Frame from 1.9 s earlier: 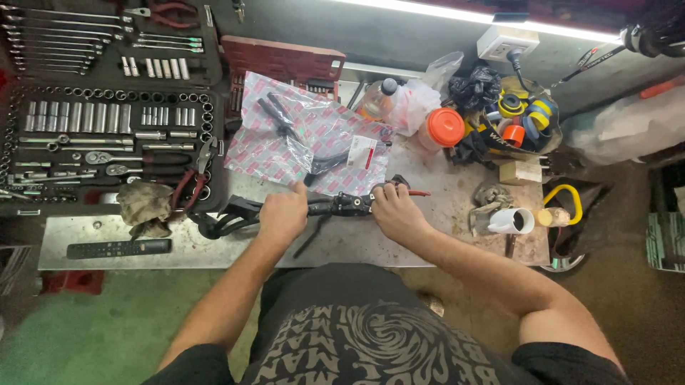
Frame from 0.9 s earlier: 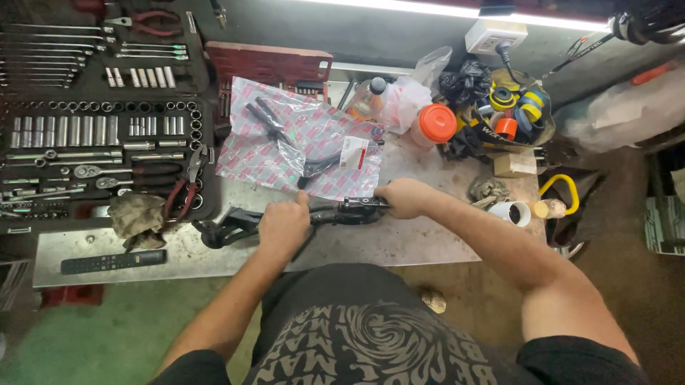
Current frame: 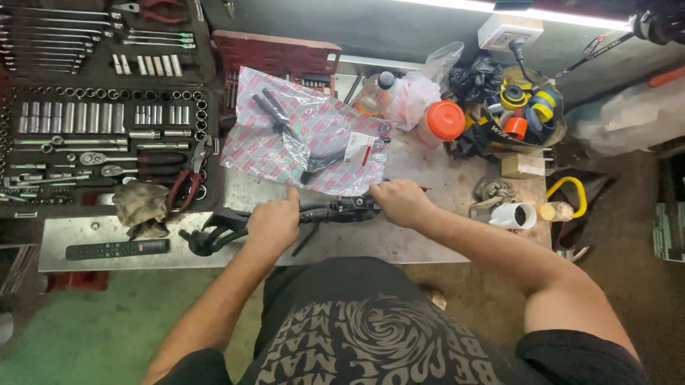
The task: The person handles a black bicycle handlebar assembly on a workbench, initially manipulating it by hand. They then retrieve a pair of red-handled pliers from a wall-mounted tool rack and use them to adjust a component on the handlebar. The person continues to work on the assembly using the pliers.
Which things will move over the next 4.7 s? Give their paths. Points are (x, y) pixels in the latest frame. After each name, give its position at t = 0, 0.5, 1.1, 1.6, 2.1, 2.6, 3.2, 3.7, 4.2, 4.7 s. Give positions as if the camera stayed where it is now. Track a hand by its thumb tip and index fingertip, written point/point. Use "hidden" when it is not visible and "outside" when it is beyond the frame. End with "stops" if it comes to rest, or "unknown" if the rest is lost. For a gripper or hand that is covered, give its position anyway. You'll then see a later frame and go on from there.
steel pliers: (368, 201) (370, 190) (373, 192) (379, 183) (382, 186) (381, 188) (377, 189) (373, 188) (379, 189) (381, 187)
left hand: (290, 213)/(288, 193) (349, 195)/(351, 197) (322, 216)/(302, 174) (295, 212)/(287, 191) (291, 208)/(288, 189) (291, 205)/(291, 190) (288, 206)/(287, 186) (287, 205)/(287, 185) (291, 209)/(291, 190) (276, 208)/(276, 189)
right hand: (383, 199)/(373, 192) (377, 197)/(374, 188) (383, 190)/(392, 180) (398, 185)/(397, 173) (400, 173)/(402, 172) (399, 193)/(396, 180) (381, 203)/(390, 180) (372, 193)/(393, 189) (376, 195)/(394, 184) (379, 196)/(399, 182)

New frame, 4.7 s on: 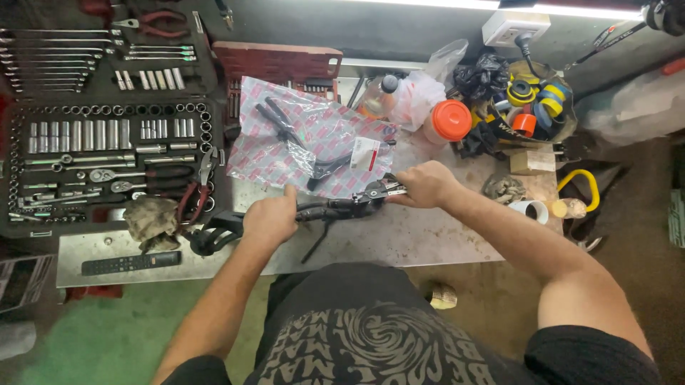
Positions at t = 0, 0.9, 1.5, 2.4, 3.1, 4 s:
steel pliers: (391, 190) (386, 194) (387, 195) (390, 201) (429, 216) (409, 261)
left hand: (286, 217)/(285, 198) (294, 231)/(290, 212) (296, 227)/(294, 199) (298, 227)/(295, 195) (297, 227)/(294, 191) (293, 222)/(296, 192)
right hand: (388, 199)/(408, 184) (384, 205)/(403, 187) (385, 203)/(400, 190) (392, 212)/(407, 200) (436, 226)/(447, 231) (353, 223)/(358, 202)

